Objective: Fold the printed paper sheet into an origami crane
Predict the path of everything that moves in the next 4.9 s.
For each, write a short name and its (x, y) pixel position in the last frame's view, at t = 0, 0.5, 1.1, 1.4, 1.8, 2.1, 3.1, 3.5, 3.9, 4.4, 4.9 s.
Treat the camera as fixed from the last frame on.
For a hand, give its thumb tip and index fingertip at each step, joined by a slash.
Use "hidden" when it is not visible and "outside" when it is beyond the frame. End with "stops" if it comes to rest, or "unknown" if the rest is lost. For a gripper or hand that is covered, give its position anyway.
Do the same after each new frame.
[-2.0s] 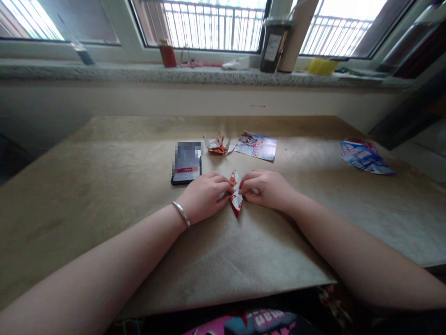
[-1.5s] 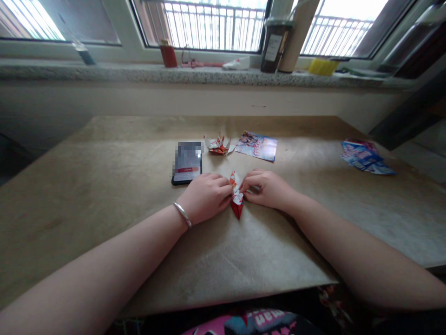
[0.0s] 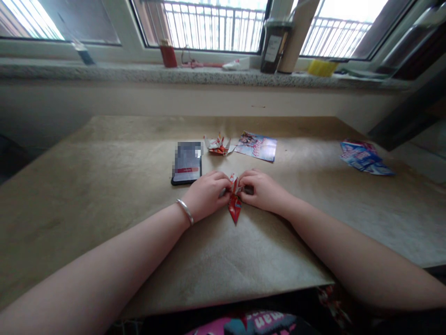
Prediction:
right hand: (241, 194)/(239, 195) (238, 189)/(240, 191) (236, 187)/(240, 182) (237, 187)/(238, 179) (237, 190)/(239, 190) (237, 192)/(238, 191) (243, 194)/(236, 196) stops

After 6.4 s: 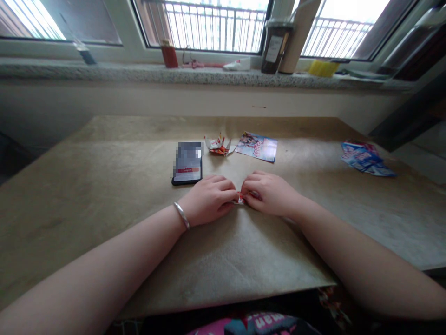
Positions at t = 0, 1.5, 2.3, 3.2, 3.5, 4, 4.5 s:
red and white folded paper: (239, 198) (236, 197) (237, 192) (237, 185) stops
left hand: (234, 202)/(236, 201) (230, 195)/(230, 195) (234, 198)/(229, 196) (231, 192)/(233, 190) (231, 190)/(229, 191) (230, 189)/(228, 191) (229, 194)/(238, 189)
right hand: (246, 197)/(245, 199) (240, 199)/(241, 198) (241, 198)/(241, 197) (241, 194)/(239, 194) (240, 190)/(241, 192) (240, 188)/(241, 190) (244, 185)/(245, 187)

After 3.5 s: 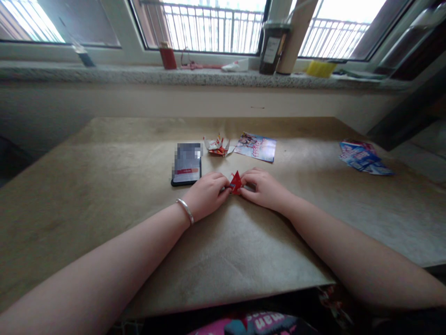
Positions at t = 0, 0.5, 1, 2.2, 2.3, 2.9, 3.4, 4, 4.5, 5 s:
left hand: (231, 190)/(229, 191) (230, 189)/(227, 191) (229, 194)/(237, 189) (231, 195)/(241, 190) (230, 196)/(241, 190) (228, 197)/(239, 193) (231, 197)/(238, 197) (229, 193)/(228, 192) (230, 191)/(226, 193) (228, 189)/(230, 189)
right hand: (239, 190)/(240, 192) (240, 188)/(240, 190) (244, 185)/(244, 187) (241, 187)/(243, 186) (241, 186)/(243, 186) (240, 186)/(243, 184) (243, 195)/(238, 190) (240, 199)/(240, 195) (242, 191)/(241, 192) (241, 189)/(240, 186)

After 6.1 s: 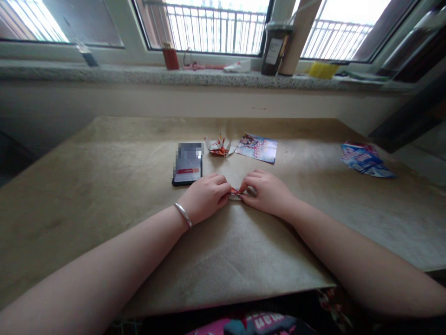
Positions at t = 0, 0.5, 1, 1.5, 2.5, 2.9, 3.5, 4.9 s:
left hand: (228, 195)/(227, 197) (232, 196)/(229, 200) (233, 198)/(236, 193) (231, 193)/(232, 193) (231, 196)/(232, 196) (232, 199)/(232, 195) (233, 193)/(229, 194) (233, 184)/(231, 186)
right hand: (242, 196)/(242, 194) (238, 196)/(241, 198) (241, 190)/(242, 191) (244, 192)/(239, 192) (239, 198)/(239, 195) (238, 197)/(240, 194) (239, 194)/(239, 192) (245, 186)/(243, 189)

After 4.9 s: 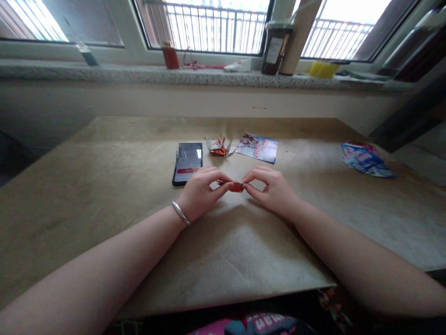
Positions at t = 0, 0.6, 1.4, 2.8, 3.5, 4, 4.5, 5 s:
red and white folded paper: (236, 187) (236, 181) (233, 177) (237, 191) (239, 199) (237, 203) stops
left hand: (233, 184)/(232, 185) (234, 181)/(230, 170) (234, 182)/(237, 182) (239, 191)/(241, 198) (240, 197)/(240, 203) (242, 200)/(239, 207) (242, 202)/(238, 209) (243, 204)/(240, 209)
right hand: (246, 185)/(244, 188) (246, 181)/(246, 184) (242, 188)/(243, 189) (241, 188)/(242, 185) (242, 193)/(243, 189) (242, 198)/(242, 193) (242, 200)/(243, 196) (243, 203)/(246, 197)

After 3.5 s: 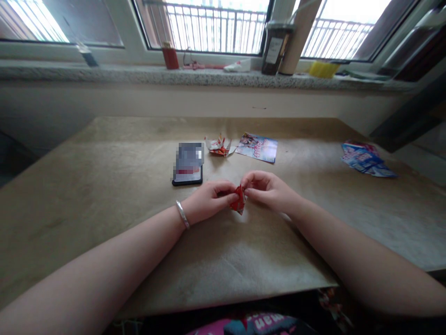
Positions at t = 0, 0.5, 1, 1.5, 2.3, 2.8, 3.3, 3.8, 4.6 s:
left hand: (239, 197)/(240, 203) (242, 200)/(238, 208) (242, 203)/(238, 209) (242, 204)/(239, 210) (243, 198)/(241, 201) (243, 197)/(239, 201) (242, 195)/(238, 198) (241, 191)/(236, 194) (242, 189)/(236, 192)
right hand: (241, 193)/(242, 189) (242, 199)/(241, 193) (242, 200)/(242, 196) (243, 203)/(245, 198) (248, 193)/(246, 192) (247, 192)/(245, 194) (244, 190)/(241, 190) stops

